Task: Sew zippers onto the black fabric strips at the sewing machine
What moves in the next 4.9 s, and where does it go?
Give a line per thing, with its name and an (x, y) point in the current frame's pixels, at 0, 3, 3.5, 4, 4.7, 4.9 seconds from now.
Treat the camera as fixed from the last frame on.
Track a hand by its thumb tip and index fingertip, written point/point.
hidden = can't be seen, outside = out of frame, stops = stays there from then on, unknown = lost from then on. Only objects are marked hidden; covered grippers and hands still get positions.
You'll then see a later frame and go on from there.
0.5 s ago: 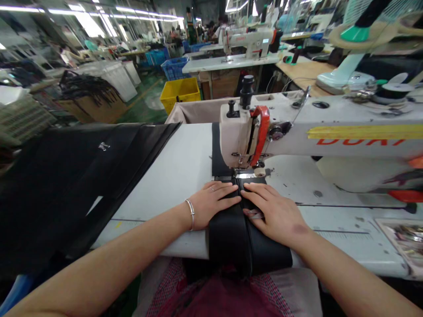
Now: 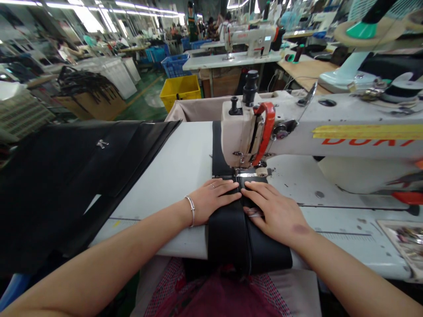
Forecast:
wide black zippered fabric panel: (246, 236) (242, 283) (246, 284) (246, 256) (243, 231) (243, 226)
small metal thread snips: (255, 213) hidden hidden hidden (260, 292) (259, 286)
right hand: (250, 209)/(243, 192) outside unknown

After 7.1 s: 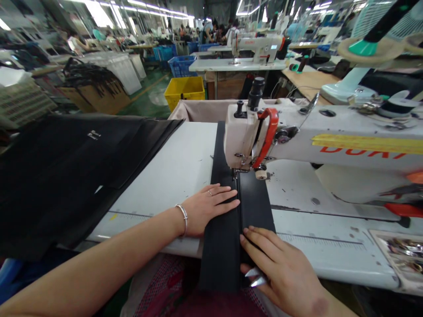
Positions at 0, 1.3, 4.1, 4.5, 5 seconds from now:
wide black zippered fabric panel: (238, 207) (230, 175) (220, 153) stops
black fabric strip: hidden hidden (181, 230) (182, 219) (211, 231)
black zipper tape with metal sliders: hidden hidden (419, 298) (257, 211) (245, 244)
small metal thread snips: (255, 277) (249, 222) hidden (269, 232) hidden
left hand: (215, 225)/(240, 204) (227, 222)/(235, 202) (168, 226)/(190, 208) (182, 184)/(192, 168) (212, 211)/(230, 197)
right hand: (250, 265)/(239, 240) (249, 215)/(239, 203) (385, 289)/(387, 276) (269, 225)/(247, 215) (244, 201)/(237, 191)

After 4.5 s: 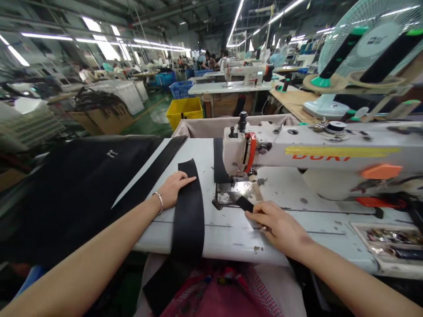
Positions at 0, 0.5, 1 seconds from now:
black fabric strip: (189, 225) (216, 231) (222, 234)
black zipper tape with metal sliders: (254, 211) (246, 242) (247, 243)
left hand: (188, 192)/(196, 178) (216, 214)/(231, 200) (219, 215)/(236, 200)
right hand: (265, 223)/(246, 215) (243, 204)/(236, 195) (243, 206)/(237, 196)

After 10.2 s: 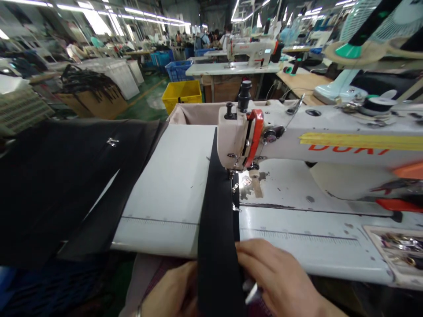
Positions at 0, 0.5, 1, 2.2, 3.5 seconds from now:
black fabric strip: (217, 229) (215, 234) (218, 227) (218, 184) (215, 158)
black zipper tape with metal sliders: (236, 225) (237, 234) (235, 224) (237, 200) (233, 189)
small metal thread snips: (251, 291) hidden hidden (243, 264) (226, 195)
left hand: (205, 276)/(216, 244) (235, 269)/(243, 272) unknown
right hand: (253, 259)/(236, 250) (242, 199)/(246, 200) (241, 193)/(243, 186) (245, 251)/(235, 241) (241, 192)/(236, 183)

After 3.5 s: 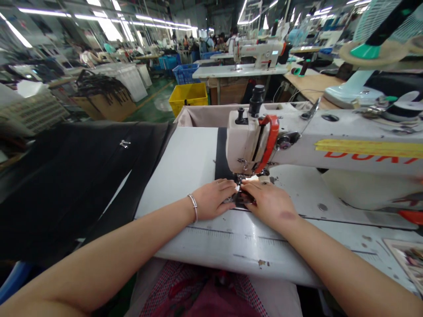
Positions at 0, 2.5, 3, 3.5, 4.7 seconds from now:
black fabric strip: hidden hidden (173, 203) (177, 246) hidden
black zipper tape with metal sliders: hidden outside outside (287, 263) hidden
right hand: (247, 198)/(242, 188) outside unknown

